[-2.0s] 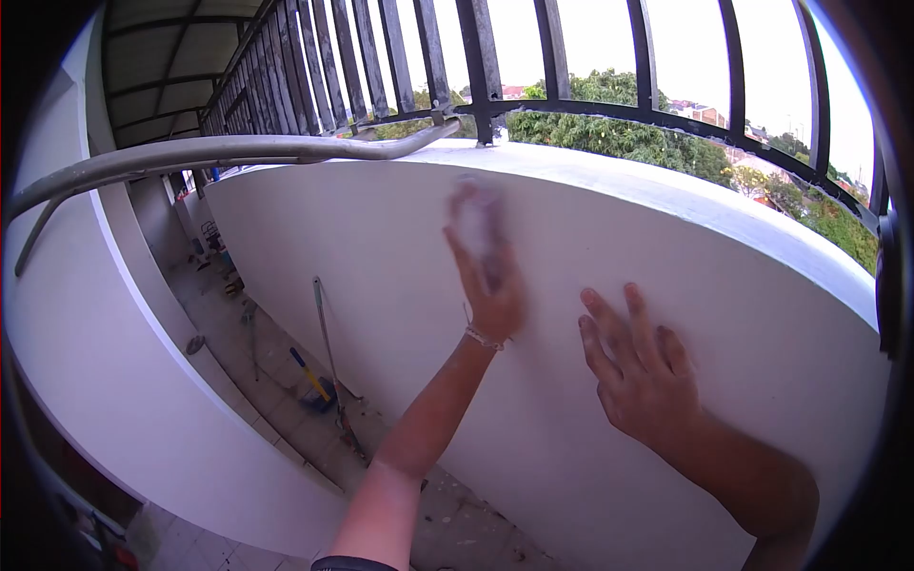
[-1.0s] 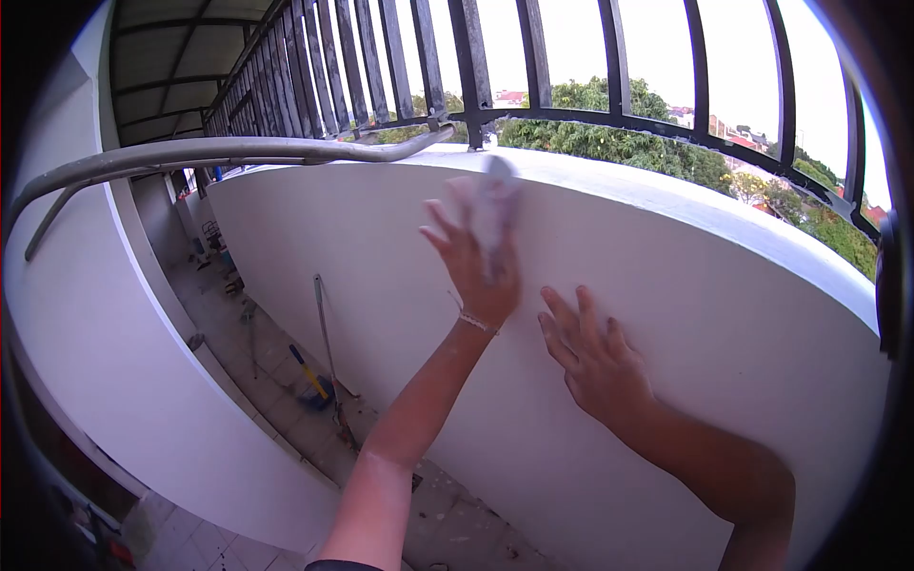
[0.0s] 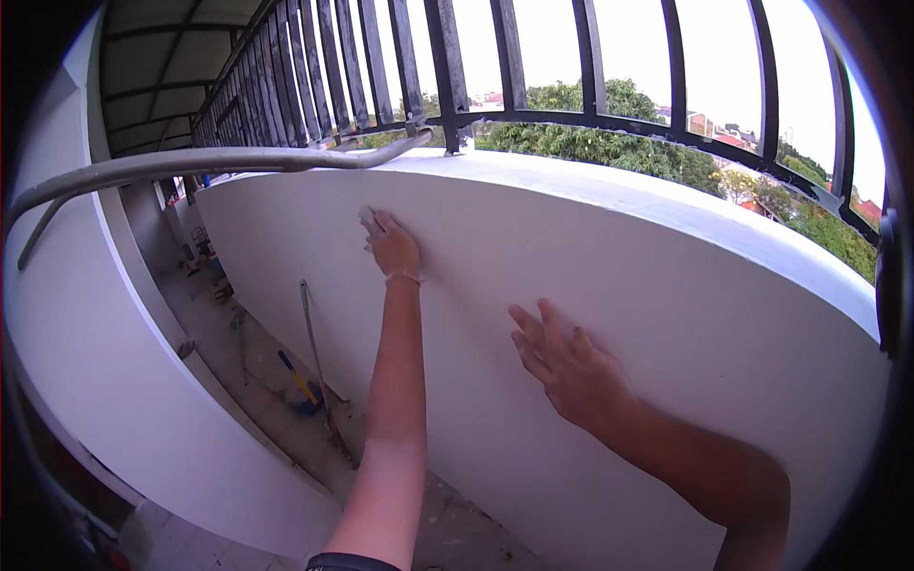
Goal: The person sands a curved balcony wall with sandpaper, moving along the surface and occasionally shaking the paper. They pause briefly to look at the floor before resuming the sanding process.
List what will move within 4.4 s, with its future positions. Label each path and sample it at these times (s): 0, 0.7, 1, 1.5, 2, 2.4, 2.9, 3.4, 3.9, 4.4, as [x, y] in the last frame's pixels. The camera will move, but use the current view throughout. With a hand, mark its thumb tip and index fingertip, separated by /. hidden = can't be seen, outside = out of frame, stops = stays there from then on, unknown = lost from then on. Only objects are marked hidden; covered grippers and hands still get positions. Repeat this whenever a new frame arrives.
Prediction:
folded gray sandpaper: [373, 221] [357, 236] [492, 211] [540, 232] [562, 216] [433, 211] [678, 434] [459, 360] [620, 515] [742, 382]
left hand: [387, 210]/[370, 205] [375, 226]/[343, 218] [528, 235]/[515, 182] [551, 259]/[550, 203] [608, 259]/[583, 185] [452, 239]/[421, 203] [681, 455]/[690, 417] [483, 382]/[463, 369] [596, 516]/[617, 498] [520, 338]/[487, 296]
right hand: [558, 368]/[532, 333] [555, 367]/[536, 332] [551, 370]/[535, 336] [552, 387]/[537, 356] [547, 379]/[519, 352] [656, 462]/[650, 430] [803, 498]/[831, 488] [800, 499]/[830, 489] outside/[593, 505] [715, 349]/[770, 318]

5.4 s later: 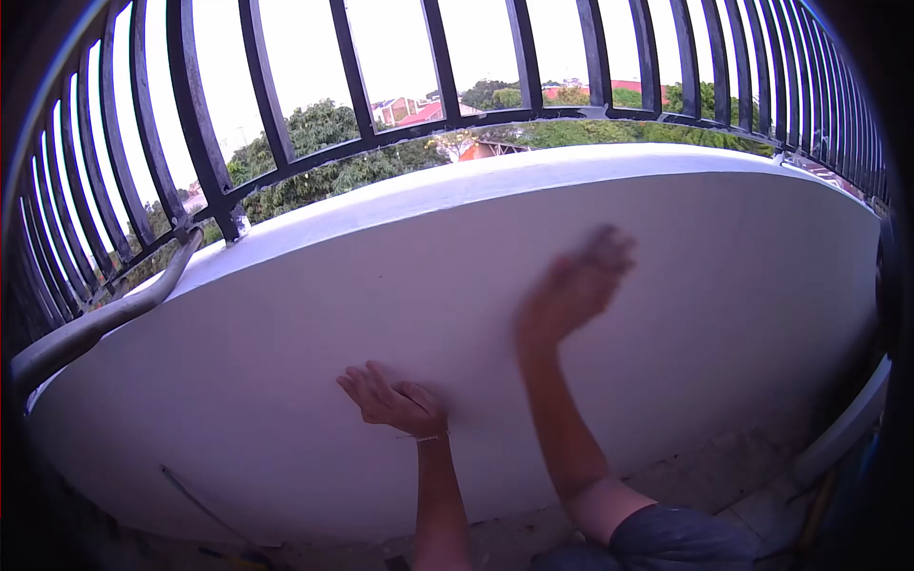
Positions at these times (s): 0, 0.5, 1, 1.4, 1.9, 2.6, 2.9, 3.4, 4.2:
folded gray sandpaper: [600, 257] [624, 259] [641, 281] [610, 338] [546, 353] [484, 499] [484, 499] [484, 499] [552, 560]
left hand: [398, 384]/[366, 364] [404, 385]/[369, 370] [404, 388]/[372, 371] [402, 379]/[368, 365] [401, 383]/[371, 367] [409, 379]/[372, 367] [406, 398]/[377, 385] outside outside
right hand: [563, 261]/[597, 236] [596, 257]/[631, 239] [633, 266]/[657, 257] [608, 332]/[626, 305] [535, 361]/[545, 328] [499, 311]/[491, 270] [513, 388]/[523, 353] [536, 480]/[536, 467] outside/[566, 565]

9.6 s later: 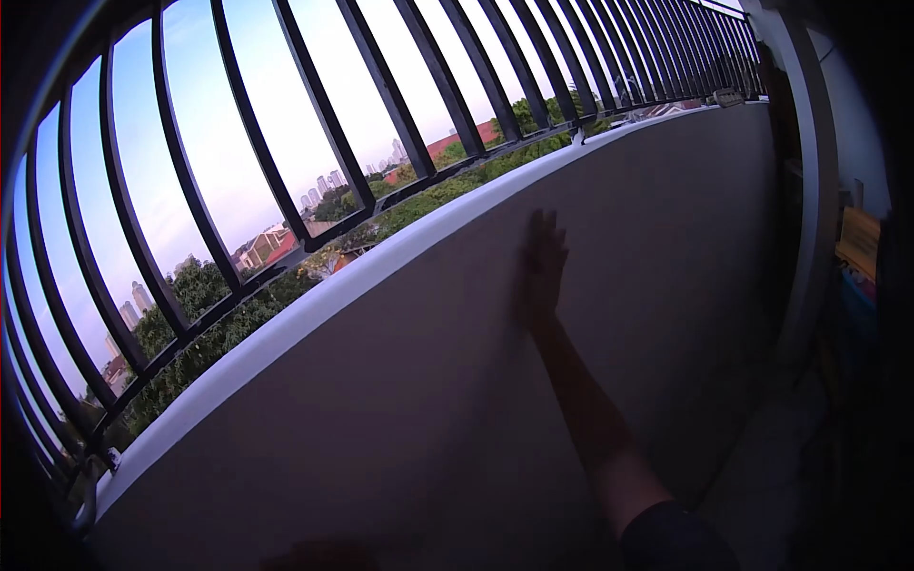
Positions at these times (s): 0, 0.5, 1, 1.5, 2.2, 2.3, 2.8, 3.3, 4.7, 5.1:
folded gray sandpaper: [534, 254] [545, 254] [492, 309] [450, 389] [381, 361] [274, 390] [251, 400] [234, 408] [315, 498] [242, 539]
right hand: [509, 257]/[522, 220] [523, 257]/[532, 222] [477, 331]/[453, 311] [432, 402]/[411, 386] [352, 373]/[362, 328] [280, 421]/[261, 388] [252, 440]/[227, 399] [240, 451]/[203, 409] [314, 515]/[272, 513] [251, 550]/[213, 556]

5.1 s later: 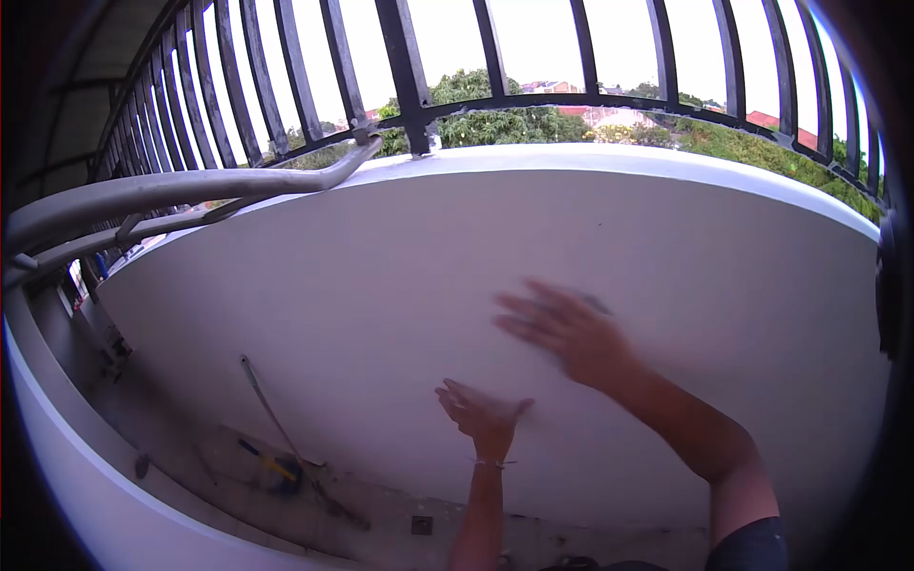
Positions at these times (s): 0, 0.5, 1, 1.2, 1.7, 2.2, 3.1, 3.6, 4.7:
folded gray sandpaper: [571, 314] [494, 319] [433, 265] [568, 322] [518, 331] [419, 319] [453, 228] [516, 211] [825, 268]
left hand: [525, 403]/[445, 385] [461, 446]/[451, 434] [401, 477]/[402, 472] [408, 486]/[405, 479] [423, 417]/[413, 401] [408, 429]/[399, 410] [350, 482]/[335, 461] [348, 482]/[332, 466] [622, 276]/[587, 245]
right hand: [558, 330]/[511, 309] [491, 322]/[437, 299] [437, 279]/[385, 252] [557, 327]/[514, 306] [502, 341]/[467, 313] [420, 319]/[376, 293] [440, 256]/[441, 210] [472, 244]/[481, 201] [808, 269]/[818, 257]

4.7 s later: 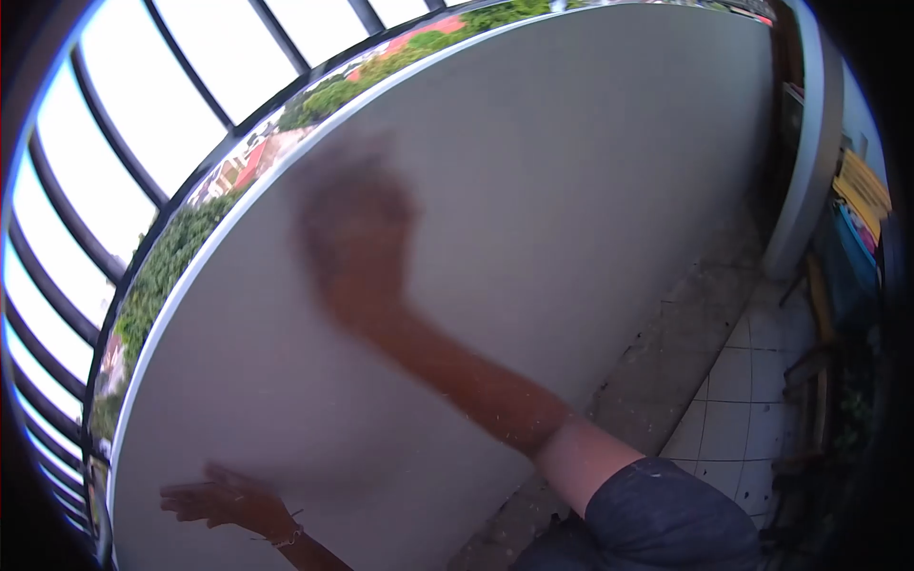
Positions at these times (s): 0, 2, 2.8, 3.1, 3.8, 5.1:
folded gray sandpaper: [350, 207] [625, 89] [606, 33] [632, 74] [631, 40] [633, 71]
left hand: [209, 461]/[167, 486] [523, 151]/[487, 130] [583, 92]/[563, 82] [589, 96]/[570, 85] [582, 107]/[563, 93] [582, 111]/[564, 99]
right hand: [324, 246]/[321, 219] [613, 96]/[605, 75] [596, 33]/[600, 19] [624, 83]/[615, 65] [619, 38]/[627, 29] [622, 73]/[618, 55]

